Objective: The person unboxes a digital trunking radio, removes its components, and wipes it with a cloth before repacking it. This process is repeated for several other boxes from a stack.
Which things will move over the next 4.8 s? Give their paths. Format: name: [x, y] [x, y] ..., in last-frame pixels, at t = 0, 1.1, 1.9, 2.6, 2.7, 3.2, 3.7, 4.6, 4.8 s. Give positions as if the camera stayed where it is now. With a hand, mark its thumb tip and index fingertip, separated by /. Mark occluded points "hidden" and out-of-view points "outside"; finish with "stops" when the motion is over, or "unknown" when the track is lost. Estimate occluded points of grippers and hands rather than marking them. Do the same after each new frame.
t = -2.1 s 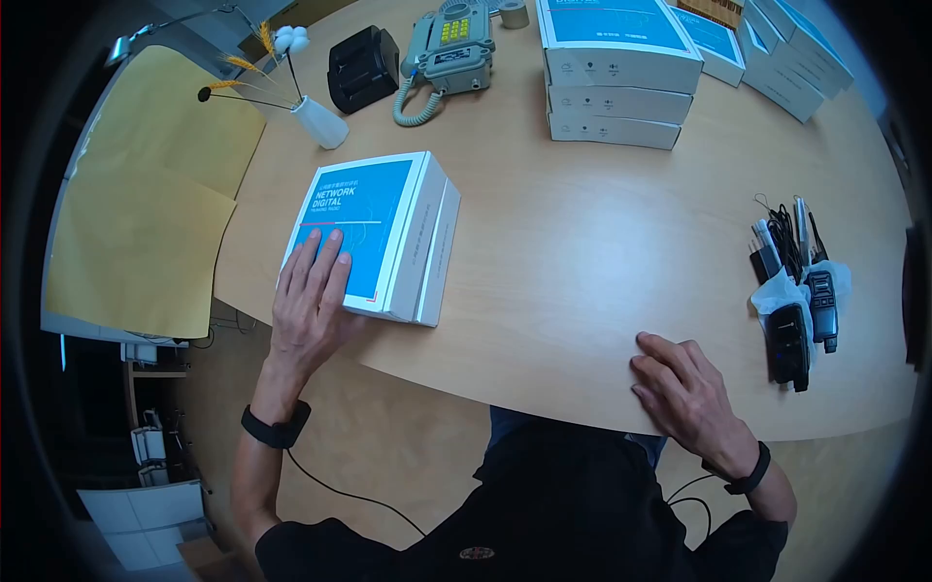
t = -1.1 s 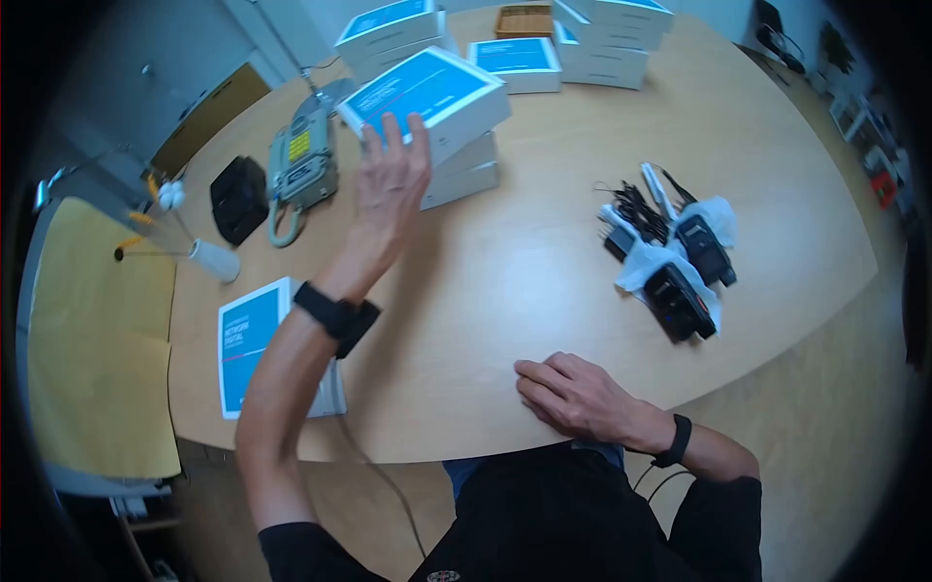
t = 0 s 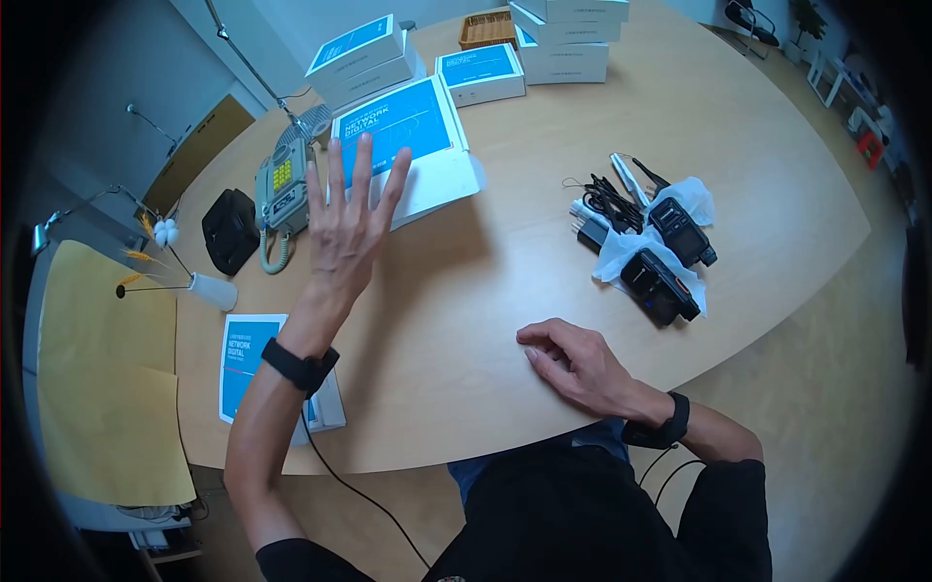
blue and white radio box: [403, 145] [453, 341] [476, 311] stops
black power adapter: hidden hidden [472, 378] [447, 363] [448, 362] [475, 381] [453, 385] [465, 382] [467, 400]
coiled black USB cable: hidden hidden [452, 314] [452, 314] [452, 314] [484, 301] [449, 282] [357, 234] [415, 176]
antenna in white wrapper: hidden hidden [455, 327] [455, 327] [455, 327] [449, 311] [442, 295] [329, 247] [380, 216]
black wrist strap: hidden hidden hidden hidden hidden hidden [458, 340] [411, 331] [510, 312]
left hand: [359, 201]/[404, 151] [470, 407]/[474, 372] [468, 407]/[471, 367] [458, 378]/[439, 346] [463, 375]/[440, 351] [468, 339]/[470, 307] [435, 321]/[434, 309] [343, 246]/[387, 242] [395, 228]/[424, 211]
right hand: [532, 358]/[527, 339] [584, 333]/[574, 289] [544, 388]/[532, 359] [515, 376]/[498, 307] [516, 377]/[496, 306] [498, 371]/[502, 309] [505, 348]/[490, 299] [453, 366]/[434, 363] [457, 389]/[437, 379]

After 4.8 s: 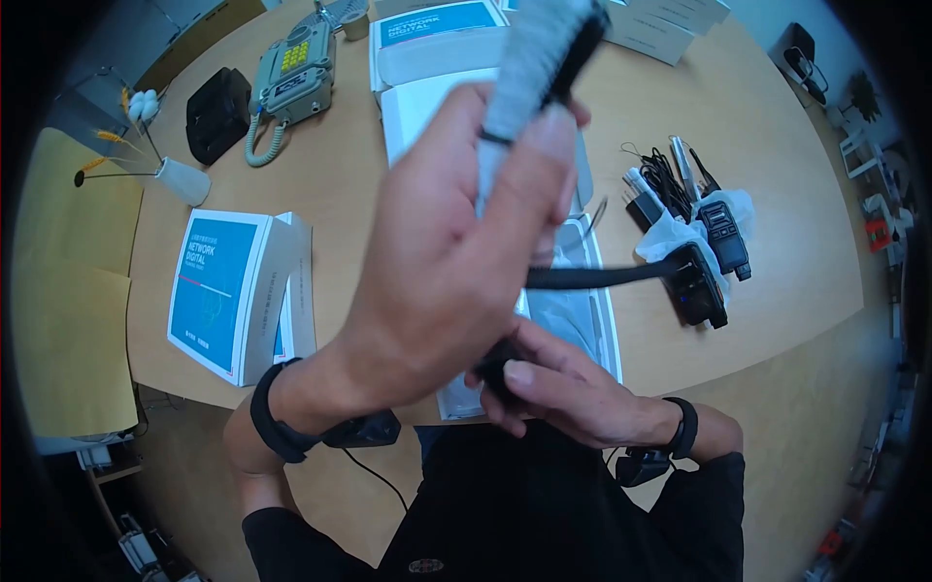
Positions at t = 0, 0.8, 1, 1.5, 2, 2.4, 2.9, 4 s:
coiled black USB cable: [571, 65] [679, 265] [663, 249] [695, 279] [644, 266] [616, 251] [611, 263] [619, 266]
antenna in white wrapper: [517, 95] [651, 303] [644, 265] [678, 311] [643, 293] [623, 270] [614, 288] [626, 310]
black wrist strap: [590, 276] hidden hidden hidden hidden hidden hidden [623, 327]
left hand: [549, 119]/[560, 116] [603, 343]/[632, 274] [614, 307]/[633, 233] [546, 369]/[568, 304] [393, 266]/[386, 223] [399, 277]/[396, 241] [377, 265]/[372, 229] [381, 255]/[382, 230]
right hand: [507, 360]/[465, 336] [673, 260]/[610, 259] [665, 239]/[603, 244] [664, 279]/[652, 291] [626, 285]/[639, 275] [619, 283]/[633, 246] [608, 305]/[624, 247] [614, 337]/[654, 260]

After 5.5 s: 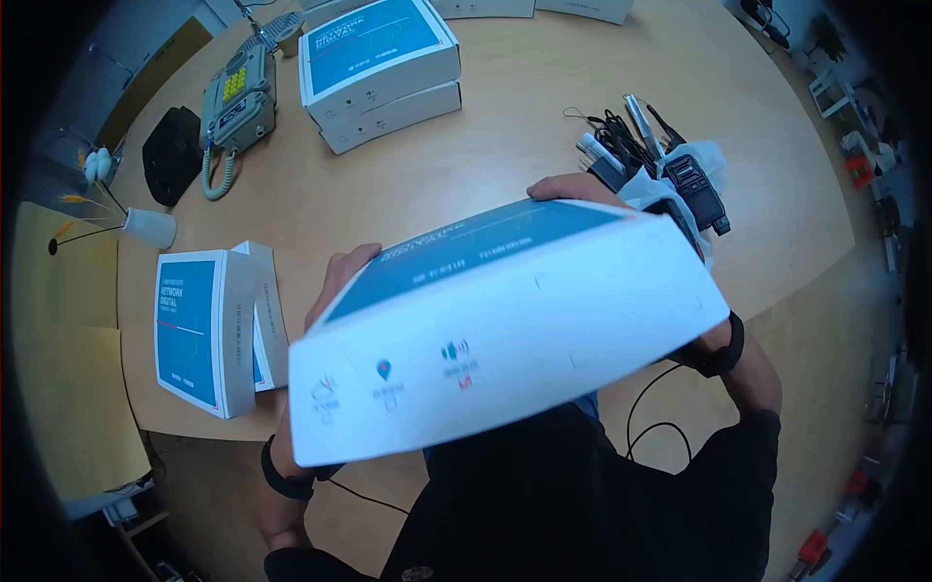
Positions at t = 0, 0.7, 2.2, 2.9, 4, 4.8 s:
blue and white radio box: [502, 306] [503, 319] [495, 323] [482, 334] [420, 262] [434, 265]
left hand: [407, 309]/[379, 248] [422, 325]/[383, 233] [403, 340]/[378, 268] [473, 436]/[429, 363] [260, 279]/[268, 243] [364, 363]/[306, 207]
right hand: [561, 273]/[545, 201] [558, 284]/[540, 198] [591, 292]/[572, 251] [546, 416]/[546, 357] [587, 181]/[578, 149] [558, 286]/[524, 173]

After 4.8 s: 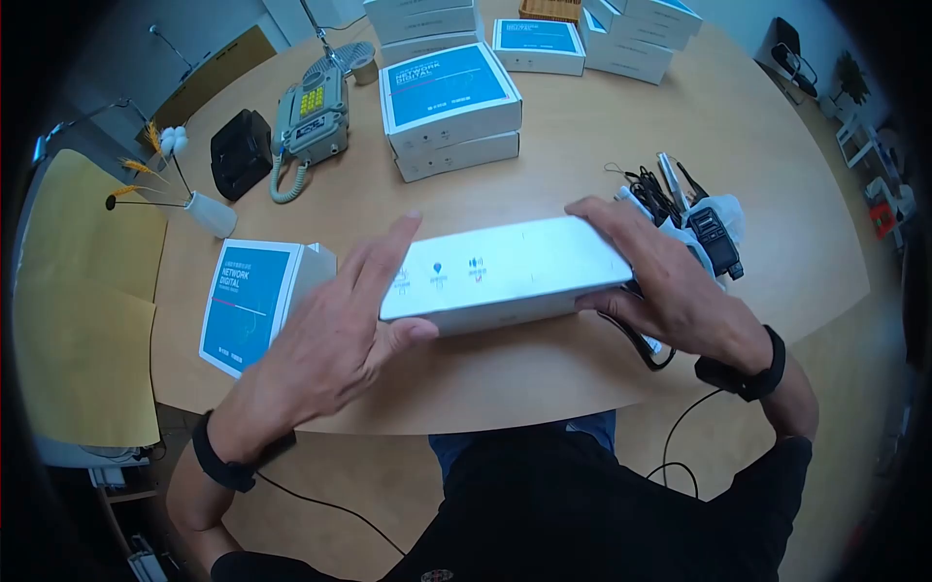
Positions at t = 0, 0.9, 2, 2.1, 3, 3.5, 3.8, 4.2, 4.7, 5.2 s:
blue and white radio box: [502, 274] [471, 122] [441, 66] [436, 67] [444, 69] stops
left hand: [439, 341]/[407, 214] [447, 194]/[381, 81] [380, 83]/[392, 98] [378, 88]/[387, 100] [375, 29]/[367, 35] [492, 178]/[504, 175] [502, 183]/[515, 177] [515, 188]/[527, 183] [519, 194]/[525, 183] [484, 104]/[463, 27]
right hand: [593, 303]/[575, 212] [572, 150]/[571, 101] [503, 46]/[498, 54] [499, 43]/[498, 55] [551, 6]/[513, 21] [566, 346]/[560, 332] [555, 354]/[553, 340] [577, 357]/[581, 347] [620, 343]/[631, 323] [625, 343]/[639, 321]

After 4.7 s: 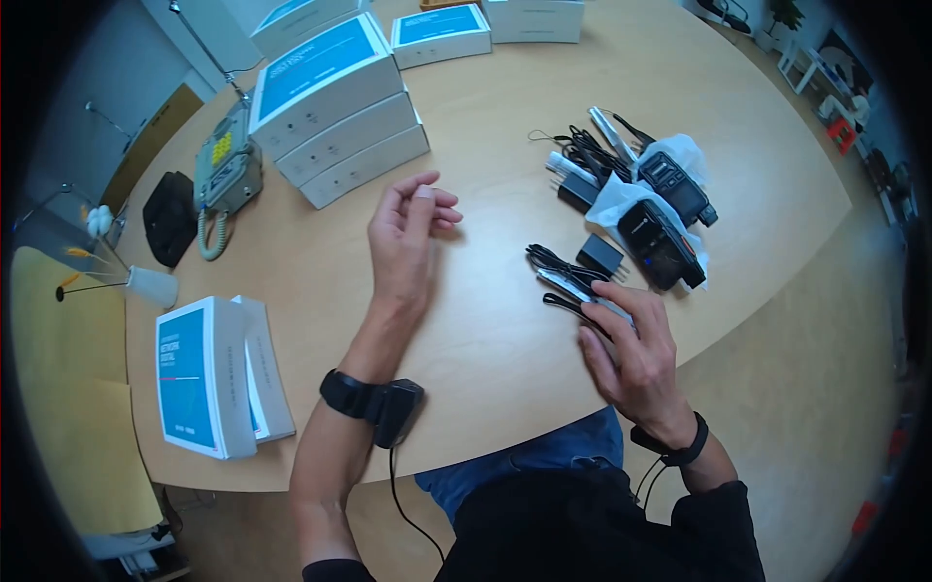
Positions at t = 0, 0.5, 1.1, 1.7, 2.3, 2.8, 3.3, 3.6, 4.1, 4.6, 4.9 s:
blue and white radio box: [323, 81] [323, 81] [336, 80] [489, 298] [439, 310] [434, 316] [444, 310] stops
coiled black USB cable: [564, 268] [564, 268] [564, 268] [564, 268] [564, 268] [564, 268] [564, 268] [564, 268] [546, 253] [541, 186] [622, 321]
antenna in white wrapper: [582, 294] [582, 294] [582, 294] [582, 294] [582, 294] [582, 294] [582, 294] [582, 294] [556, 265] [527, 252] [410, 265]
left hand: [425, 189]/[433, 175] [367, 101]/[319, 25] [295, 157]/[295, 87] [448, 417]/[458, 374] [293, 283]/[289, 248] [232, 159]/[219, 123] [379, 246]/[393, 177] [509, 400]/[501, 300] [509, 394]/[499, 300] [521, 238]/[514, 231] [386, 267]/[382, 261]
right hand: [585, 334]/[592, 307] [591, 331]/[601, 303] [592, 337]/[607, 308] [557, 409]/[607, 320] [532, 399]/[548, 337] [537, 402]/[535, 383] [536, 405]/[529, 388] [572, 385]/[579, 352] [584, 273]/[563, 245] [556, 224]/[561, 206] [628, 335]/[622, 309]

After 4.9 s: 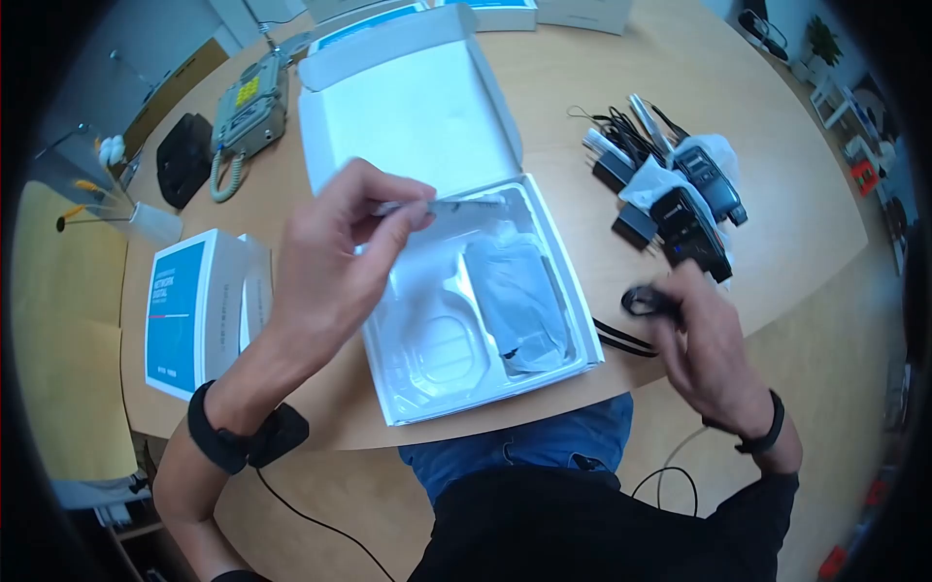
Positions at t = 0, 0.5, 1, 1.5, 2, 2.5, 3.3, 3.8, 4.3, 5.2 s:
blue and white radio box: [459, 262] [459, 262] [459, 262] [459, 262] [459, 262] [459, 262] [465, 253] [466, 253] [466, 248] [494, 326]
black power adapter: [635, 227] [635, 227] [629, 225] [623, 224] [617, 222] [441, 347] [441, 347] [441, 347] [441, 347] hidden
coiled black USB cable: [651, 303] [736, 243] [527, 175] [442, 199] [439, 254] [425, 264] [425, 264] [425, 264] [425, 264] hidden
antenna in white wrapper: [441, 205] [448, 241] [455, 243] hidden hidden hidden hidden hidden hidden hidden
black wrist strap: [623, 339] [657, 202] [434, 241] [492, 229] [492, 229] [492, 229] [492, 229] [492, 229] [492, 229] hidden
left hand: [414, 204]/[410, 198] [380, 275]/[402, 259] [387, 288]/[403, 257] [382, 229]/[396, 199] [417, 276]/[415, 217] [316, 146]/[321, 166] [327, 226]/[334, 207] [345, 131]/[336, 175] [343, 252]/[346, 276] [376, 357]/[358, 236]
right hand: [654, 318]/[653, 289] [711, 250]/[713, 228] [511, 200]/[522, 186] [484, 207]/[472, 178] [623, 243]/[629, 224] [457, 271]/[478, 237] [566, 73]/[585, 35] [485, 81]/[523, 32] [566, 191]/[562, 153] [591, 303]/[549, 201]

